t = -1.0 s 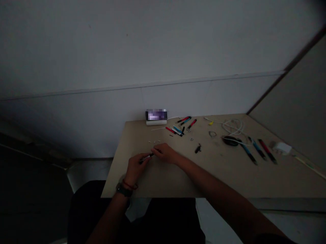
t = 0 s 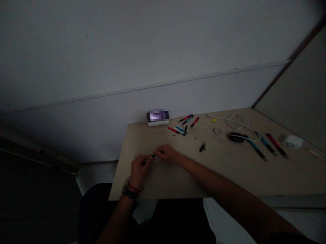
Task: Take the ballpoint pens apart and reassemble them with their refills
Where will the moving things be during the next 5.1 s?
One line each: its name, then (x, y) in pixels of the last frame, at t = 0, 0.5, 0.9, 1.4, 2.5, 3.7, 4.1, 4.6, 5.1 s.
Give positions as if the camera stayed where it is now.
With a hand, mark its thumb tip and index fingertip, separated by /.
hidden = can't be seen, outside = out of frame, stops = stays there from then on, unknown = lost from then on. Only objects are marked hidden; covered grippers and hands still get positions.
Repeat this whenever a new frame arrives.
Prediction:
black pen grip section: (161, 152) (161, 149) (161, 149) (171, 154) (171, 154) hidden hidden hidden hidden
right hand: (152, 152)/(160, 157) (153, 154)/(154, 153) (152, 153)/(155, 154) (176, 147)/(176, 145) (191, 135)/(186, 131) (164, 151)/(167, 149) (160, 154)/(162, 147) (160, 154)/(164, 157) (157, 154)/(163, 163)

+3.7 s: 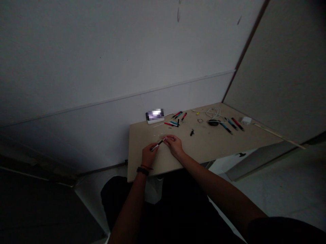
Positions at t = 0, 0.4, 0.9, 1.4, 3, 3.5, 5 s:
left hand: (158, 147)/(158, 145) (158, 147)/(158, 145) (161, 148)/(160, 146) (158, 148)/(157, 145) (152, 144)/(153, 143) (150, 143)/(151, 140) (149, 144)/(151, 152)
right hand: (165, 138)/(167, 137) (163, 140)/(163, 137) (164, 139)/(166, 143) (161, 140)/(166, 148) (169, 138)/(169, 146) (170, 138)/(169, 145) unknown

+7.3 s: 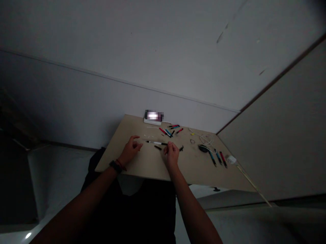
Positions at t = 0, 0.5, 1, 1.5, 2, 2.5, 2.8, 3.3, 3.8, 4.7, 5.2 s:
white pen with black grip: (157, 143) (192, 131) (187, 130) (180, 129) stops
black pen grip section: (158, 148) (158, 148) (158, 148) (158, 148) (159, 143) (155, 136) (156, 137) (153, 132) (151, 131) (150, 132) (147, 132)
left hand: (142, 144)/(140, 139) (151, 155)/(151, 157) (156, 148)/(160, 144) (160, 144)/(161, 145) (157, 138)/(160, 138) (154, 134)/(156, 133) (155, 135)/(155, 134) (153, 130)/(153, 130) (152, 130)/(152, 129) (152, 127)/(149, 131) (154, 130)/(147, 133)
right hand: (169, 142)/(167, 150) (201, 128)/(198, 134) (187, 127)/(187, 128) (179, 133)/(178, 131) (181, 134)/(179, 133) (181, 133)/(179, 133) (181, 133)/(180, 132) (175, 131)/(174, 132) (158, 140)/(156, 140) (155, 138)/(154, 139) (164, 133)/(162, 132)

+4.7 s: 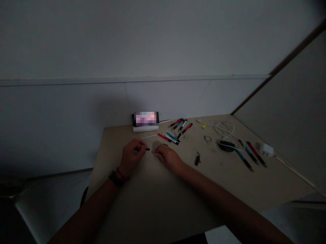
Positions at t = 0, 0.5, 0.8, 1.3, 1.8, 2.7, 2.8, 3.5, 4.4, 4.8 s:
black pen grip section: (146, 149) (142, 150) (146, 148) (147, 145) (146, 144) (147, 144) stops
red pen barrel: (165, 138) (164, 137) (163, 137) (162, 138) (161, 139) (161, 139) (162, 139) (161, 141) (150, 150) (149, 149)
left hand: (146, 146)/(142, 153) (150, 149)/(141, 157) (152, 150)/(147, 154) (149, 149)/(151, 149) (149, 148)/(150, 148) (149, 148)/(150, 149) (149, 148)/(150, 149) (149, 149)/(151, 150) (151, 150)/(153, 150) (148, 147)/(152, 148)
right hand: (156, 154)/(155, 156) (166, 143)/(162, 141) (164, 144)/(161, 143) (161, 147)/(158, 147) (161, 148)/(158, 148) (165, 144)/(163, 144) (166, 144)/(164, 144) (167, 146)/(165, 148) (156, 155)/(155, 157) (156, 154)/(159, 155)

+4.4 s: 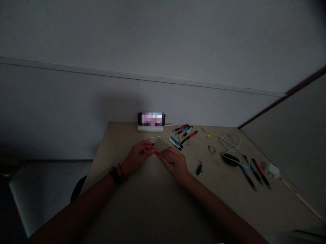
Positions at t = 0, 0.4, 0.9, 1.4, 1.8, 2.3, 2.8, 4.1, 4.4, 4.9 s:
black pen grip section: (151, 145) (151, 144) (149, 140) (154, 145) (157, 149) (157, 150) (156, 151) (156, 152) (153, 148) (144, 138)
red pen barrel: (152, 150) (152, 149) (149, 147) (152, 152) (156, 159) (157, 159) (157, 158) (157, 159) (154, 155) (143, 142)
left hand: (154, 151)/(156, 151) (152, 148)/(155, 149) (151, 148)/(155, 144) (154, 153)/(158, 151) (157, 158)/(161, 155) (158, 158)/(160, 157) (158, 159)/(158, 158) (159, 160)/(159, 158) (156, 156)/(157, 155) (146, 142)/(148, 144)
right hand: (159, 158)/(157, 159) (159, 156)/(161, 157) (162, 152)/(161, 154) (162, 156)/(157, 155) (158, 163)/(154, 162) (159, 162)/(157, 162) (160, 163)/(160, 165) (158, 161)/(159, 162) (160, 159)/(159, 154) (165, 152)/(164, 154)

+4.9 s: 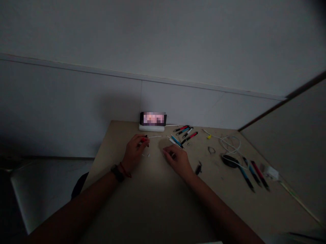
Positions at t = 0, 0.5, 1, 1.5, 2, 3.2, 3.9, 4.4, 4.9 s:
red pen barrel: (144, 140) (149, 146) (145, 142) (146, 143) (145, 143) (143, 141) stops
left hand: (147, 141)/(149, 143) (152, 146)/(154, 145) (149, 142)/(151, 142) (147, 139)/(148, 141) stops
right hand: (165, 151)/(164, 153) (169, 152)/(167, 152) (168, 152)/(167, 153) (169, 152)/(167, 153) (167, 150)/(163, 149) (161, 158)/(158, 160) (155, 162)/(154, 162) (152, 146)/(156, 140) (154, 142)/(155, 142)

